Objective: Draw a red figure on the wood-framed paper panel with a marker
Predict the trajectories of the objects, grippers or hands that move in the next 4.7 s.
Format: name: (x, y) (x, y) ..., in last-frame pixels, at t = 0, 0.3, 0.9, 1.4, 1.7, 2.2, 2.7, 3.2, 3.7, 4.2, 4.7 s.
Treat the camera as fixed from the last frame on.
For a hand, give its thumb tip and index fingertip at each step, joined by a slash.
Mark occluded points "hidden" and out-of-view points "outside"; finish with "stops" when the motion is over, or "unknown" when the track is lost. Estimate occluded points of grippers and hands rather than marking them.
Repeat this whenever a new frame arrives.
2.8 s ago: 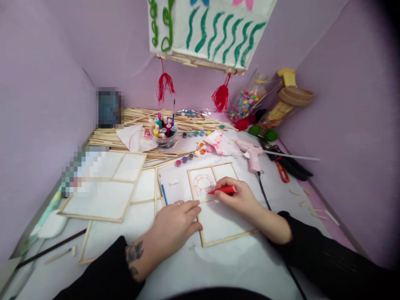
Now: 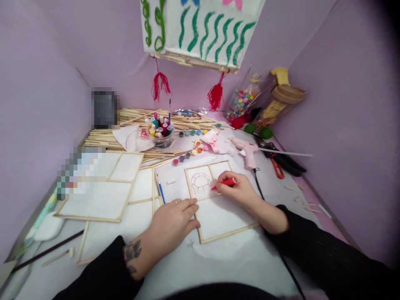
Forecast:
red marker: (226, 183) (225, 183) (221, 186) (214, 186) (211, 188) (211, 188) (212, 188) (213, 187) (215, 186) (221, 182) (216, 185)
right hand: (219, 186)/(218, 187) (219, 185)/(218, 185) (214, 187)/(215, 187) (208, 190)/(208, 189) (206, 190)/(205, 190) (206, 190)/(204, 189) (206, 190)/(205, 190) (208, 190)/(207, 190) (209, 188)/(208, 189) (213, 184)/(214, 184) (211, 187)/(211, 187)

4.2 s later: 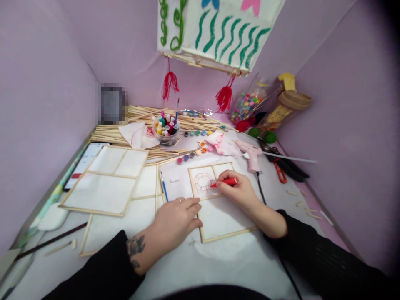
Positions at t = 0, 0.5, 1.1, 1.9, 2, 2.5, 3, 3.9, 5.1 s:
red marker: (225, 182) (220, 185) (224, 184) (235, 174) (235, 175) (209, 183) (208, 183) (210, 185) (209, 186)
right hand: (217, 184)/(217, 184) (214, 187)/(214, 187) (217, 186)/(217, 187) (227, 174)/(230, 174) (224, 176)/(226, 174) (204, 185)/(203, 184) (203, 186)/(201, 184) (205, 188)/(204, 188) (205, 189)/(204, 189)

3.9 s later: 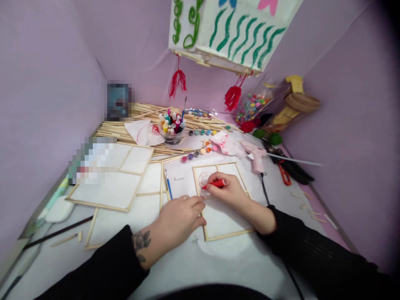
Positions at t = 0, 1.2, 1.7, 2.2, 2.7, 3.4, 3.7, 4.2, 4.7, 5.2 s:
red marker: (214, 184) (214, 185) (214, 187) (218, 183) (213, 176) stops
right hand: (210, 187)/(208, 186) (209, 187)/(209, 187) (209, 189)/(208, 189) (212, 185)/(212, 185) (208, 178)/(207, 177) stops

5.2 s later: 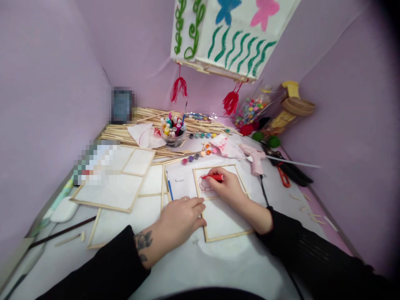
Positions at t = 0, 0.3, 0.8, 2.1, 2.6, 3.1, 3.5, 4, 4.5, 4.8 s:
red marker: (212, 177) (223, 174) (239, 170) (227, 187) (235, 184) (237, 184) (233, 179) (231, 180) stops
right hand: (210, 179)/(208, 178) (217, 174)/(216, 174) (229, 172)/(229, 169) (221, 190)/(221, 188) (228, 186)/(228, 185) (231, 185)/(233, 184) (228, 182)/(228, 181) (225, 181)/(226, 181) stops

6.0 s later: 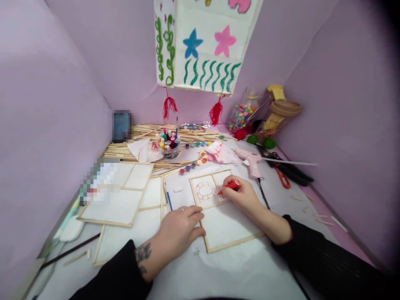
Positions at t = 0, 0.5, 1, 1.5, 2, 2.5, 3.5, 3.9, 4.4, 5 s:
red marker: (229, 187) (229, 187) (229, 187) (230, 188) (230, 187) (230, 187) (228, 187) (222, 193) (216, 196) (215, 196)
right hand: (224, 189)/(224, 189) (224, 190)/(224, 189) (225, 190)/(225, 189) (225, 190)/(225, 189) (225, 189)/(225, 189) (225, 189)/(225, 188) (224, 188)/(223, 186) (217, 196)/(216, 194) (210, 199)/(209, 197) (210, 199)/(208, 197)

